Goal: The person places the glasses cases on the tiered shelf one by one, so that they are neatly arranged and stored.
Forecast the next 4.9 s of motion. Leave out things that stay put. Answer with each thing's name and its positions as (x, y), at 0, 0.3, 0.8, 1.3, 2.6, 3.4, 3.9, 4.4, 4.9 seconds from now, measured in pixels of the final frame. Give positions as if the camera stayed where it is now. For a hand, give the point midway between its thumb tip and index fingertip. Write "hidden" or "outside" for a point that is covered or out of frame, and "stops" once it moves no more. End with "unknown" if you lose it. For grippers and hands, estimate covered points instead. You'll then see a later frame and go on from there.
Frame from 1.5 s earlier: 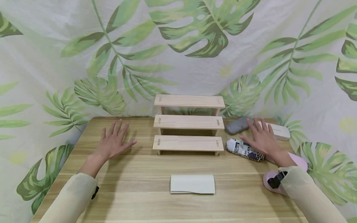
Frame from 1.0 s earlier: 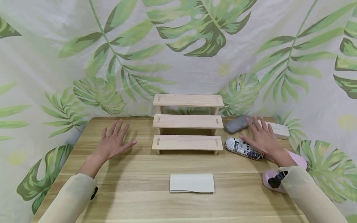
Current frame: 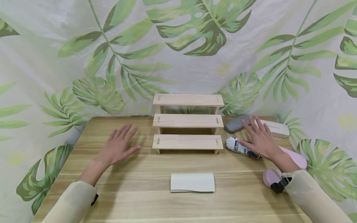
right hand: (233, 130) (231, 131) (225, 134) (214, 140) (188, 175) (183, 181) stops

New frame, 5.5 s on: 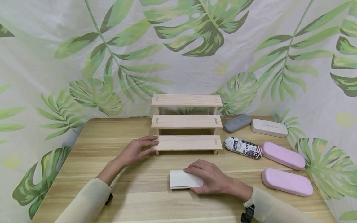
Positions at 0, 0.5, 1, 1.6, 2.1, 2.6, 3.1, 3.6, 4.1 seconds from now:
white rectangular glasses case: (191, 179) (190, 167) (191, 152) (189, 140) (187, 130) (187, 123) (187, 115) (185, 109) (181, 105)
right hand: (181, 178) (181, 167) (182, 153) (181, 141) (180, 131) (179, 124) (179, 117) (178, 110) (174, 106)

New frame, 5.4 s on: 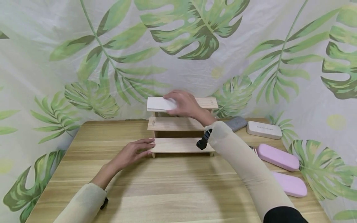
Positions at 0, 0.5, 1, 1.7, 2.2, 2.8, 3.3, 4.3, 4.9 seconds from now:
right hand: (159, 105) (158, 102) (157, 101) (155, 101) (154, 100) (157, 99) (162, 99) (178, 107) (195, 116)

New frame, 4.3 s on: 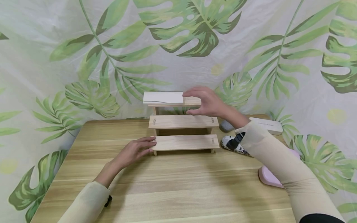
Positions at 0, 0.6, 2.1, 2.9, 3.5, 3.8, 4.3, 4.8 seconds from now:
right hand: (178, 105) (195, 113) (236, 147) (254, 163) (263, 172) (265, 175) stops

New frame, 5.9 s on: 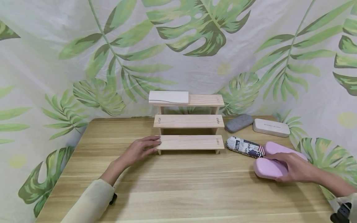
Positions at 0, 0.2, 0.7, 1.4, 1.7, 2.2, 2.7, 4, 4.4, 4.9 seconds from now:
pink glasses case: (279, 170) (276, 167) (270, 160) (262, 147) (259, 142) (252, 133) (246, 125) (230, 108) (225, 104) (221, 100)
right hand: (263, 168) (259, 165) (253, 158) (247, 146) (244, 140) (238, 132) (232, 125) (218, 109) (213, 105) (209, 101)

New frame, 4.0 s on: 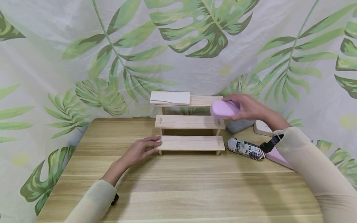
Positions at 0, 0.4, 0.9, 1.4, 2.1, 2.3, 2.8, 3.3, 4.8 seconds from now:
pink glasses case: (231, 110) (226, 105) (222, 101) (218, 98) (213, 97) (212, 97) stops
right hand: (219, 110) (214, 106) (210, 102) (206, 99) (201, 98) (200, 98) (199, 98) (200, 97) (220, 109)

